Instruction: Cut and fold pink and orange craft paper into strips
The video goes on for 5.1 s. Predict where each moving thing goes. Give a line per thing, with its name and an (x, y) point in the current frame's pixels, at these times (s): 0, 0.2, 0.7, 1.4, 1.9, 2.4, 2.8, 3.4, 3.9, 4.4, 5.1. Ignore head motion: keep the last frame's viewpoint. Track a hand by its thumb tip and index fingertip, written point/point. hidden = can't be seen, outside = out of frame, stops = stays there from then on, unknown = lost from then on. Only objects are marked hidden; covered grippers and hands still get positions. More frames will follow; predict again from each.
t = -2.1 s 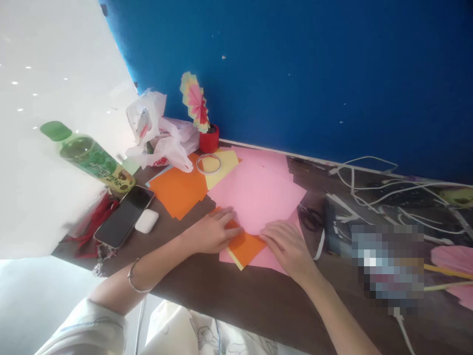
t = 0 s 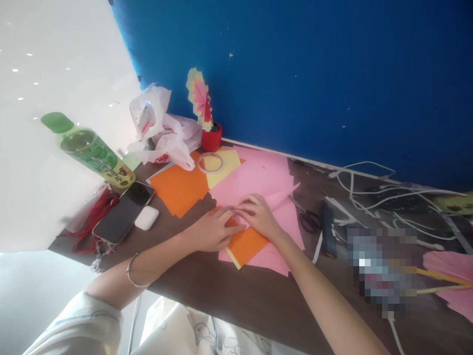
pink paper sheet with folded edge: (256, 191) (253, 191) (257, 200) stops
orange paper sheet backed with yellow: (245, 244) (245, 241) (234, 235) (227, 234) (212, 211) stops
left hand: (230, 234)/(245, 227) (230, 234)/(245, 227) (219, 223)/(233, 222) (208, 222)/(225, 227) (213, 220)/(228, 219) (225, 223)/(232, 220) (226, 232)/(234, 220) (238, 242)/(239, 223) (237, 242)/(240, 223) (233, 242)/(238, 224) (238, 244)/(238, 223)
right hand: (235, 209)/(233, 211) (253, 201)/(247, 199) (284, 210)/(289, 216) (271, 210)/(277, 216) (270, 209)/(277, 213) (266, 206)/(275, 208) (265, 205)/(275, 207) (249, 233)/(246, 218) (245, 241)/(241, 222) (261, 239)/(258, 218) (283, 233)/(287, 218)

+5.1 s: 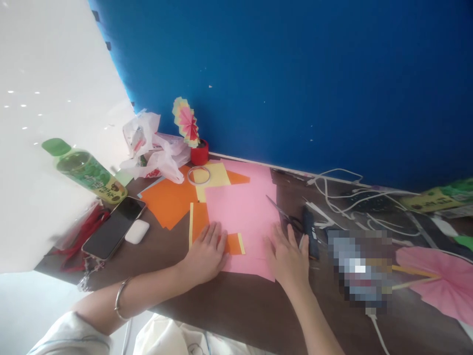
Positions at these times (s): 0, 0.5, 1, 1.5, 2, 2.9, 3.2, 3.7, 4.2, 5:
pink paper sheet with folded edge: (239, 209) (240, 204) (238, 205) (237, 206) (243, 208) (246, 209) (248, 212) (248, 220) (254, 224) (268, 224)
left hand: (225, 252)/(225, 231) (211, 226)/(213, 213) (210, 228)/(203, 209) (206, 221)/(198, 205) (210, 221)/(211, 209) (223, 232)/(216, 212) (223, 238)/(225, 219) (224, 241)/(229, 230) (222, 241)/(227, 234) (222, 236)/(226, 227)
right hand: (267, 238)/(271, 224) (264, 239)/(261, 236) (267, 238)/(263, 236) (268, 236)/(267, 233) (267, 235)/(275, 220) (248, 239)/(259, 218) (245, 241)/(256, 218) (261, 242)/(262, 248) (264, 249)/(255, 248) (264, 251)/(261, 252)

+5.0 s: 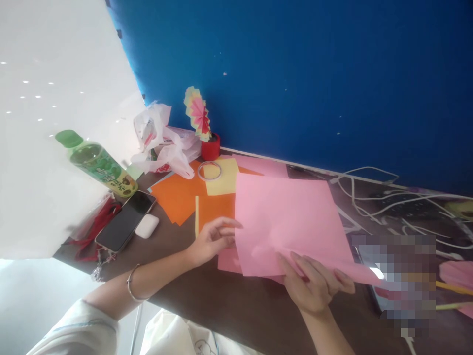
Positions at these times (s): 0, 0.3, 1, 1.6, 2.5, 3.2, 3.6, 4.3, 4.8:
pink paper sheet with folded edge: (287, 227) (288, 228) (290, 228) (265, 216) (262, 217) (257, 211) (256, 210) stops
left hand: (234, 237)/(239, 228) (233, 235)/(239, 230) (235, 236)/(238, 234) (237, 230)/(238, 229) (222, 225)/(224, 227) (220, 220)/(220, 221) (220, 217)/(216, 221) (222, 216)/(215, 219) (226, 228)/(239, 223)
right hand: (280, 256)/(277, 257) (280, 257)/(277, 259) (282, 260)/(279, 261) (252, 246)/(248, 243) (242, 236)/(239, 241) (272, 238)/(267, 234) (283, 236)/(290, 228) (283, 230)/(287, 226) (283, 230)/(291, 222)

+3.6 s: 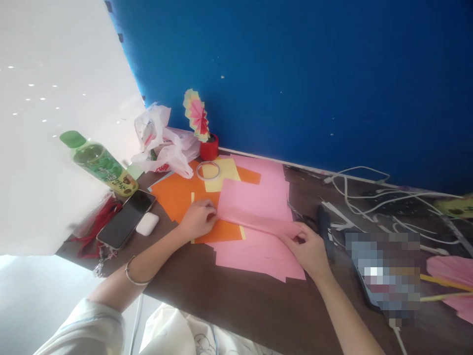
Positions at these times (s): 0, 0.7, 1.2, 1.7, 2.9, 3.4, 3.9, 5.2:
pink paper sheet with folded edge: (253, 208) (254, 207) (254, 205) (254, 199) (253, 199) (252, 200) (252, 199) (246, 207)
left hand: (218, 215)/(215, 219) (221, 213)/(213, 216) (225, 226)/(237, 221) (241, 237)/(238, 212) (239, 236)/(238, 213) (238, 237)/(240, 215) (234, 228)/(237, 215) (222, 214)/(229, 216)
right hand: (278, 232)/(286, 225) (279, 227)/(283, 223) (279, 227)/(287, 219) (280, 214)/(289, 202) (260, 234)/(260, 215) (279, 231)/(283, 219) (269, 229)/(251, 218) (302, 236)/(303, 245)

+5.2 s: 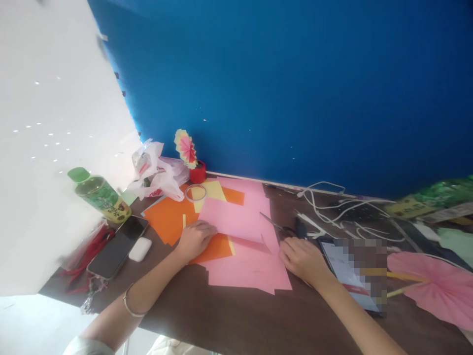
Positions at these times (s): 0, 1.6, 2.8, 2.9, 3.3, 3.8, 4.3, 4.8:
pink paper sheet with folded edge: (232, 224) (241, 233) (226, 214) stops
black and yellow utility knife: (301, 230) (301, 230) (282, 238) (280, 239) (275, 268) stops
orange paper sheet backed with yellow: (212, 248) (198, 220) (208, 254) stops
left hand: (211, 232)/(217, 233) (216, 248)/(227, 236) (231, 245)/(236, 226) (231, 244)/(236, 225) (232, 241)/(237, 227) stops
right hand: (280, 246)/(282, 254) (284, 248)/(271, 238) unknown

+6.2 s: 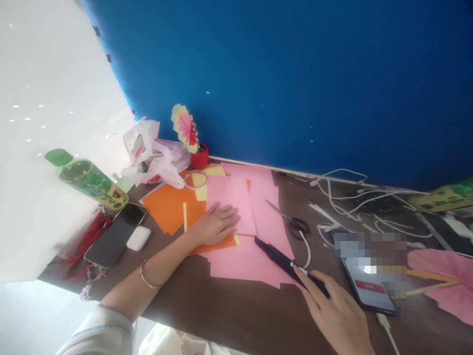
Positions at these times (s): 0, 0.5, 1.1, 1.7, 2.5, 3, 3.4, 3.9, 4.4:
black and yellow utility knife: (287, 264) (288, 265) (288, 265) (276, 252) (286, 255) (273, 265) (276, 265) (309, 257) (307, 255)
right hand: (304, 281)/(295, 268) (304, 280)/(295, 268) (305, 279)/(296, 267) (284, 269)/(278, 251) (294, 275)/(291, 256) (286, 282)/(277, 266) (288, 283)/(281, 266) (308, 271)/(304, 264) (307, 272)/(308, 273)

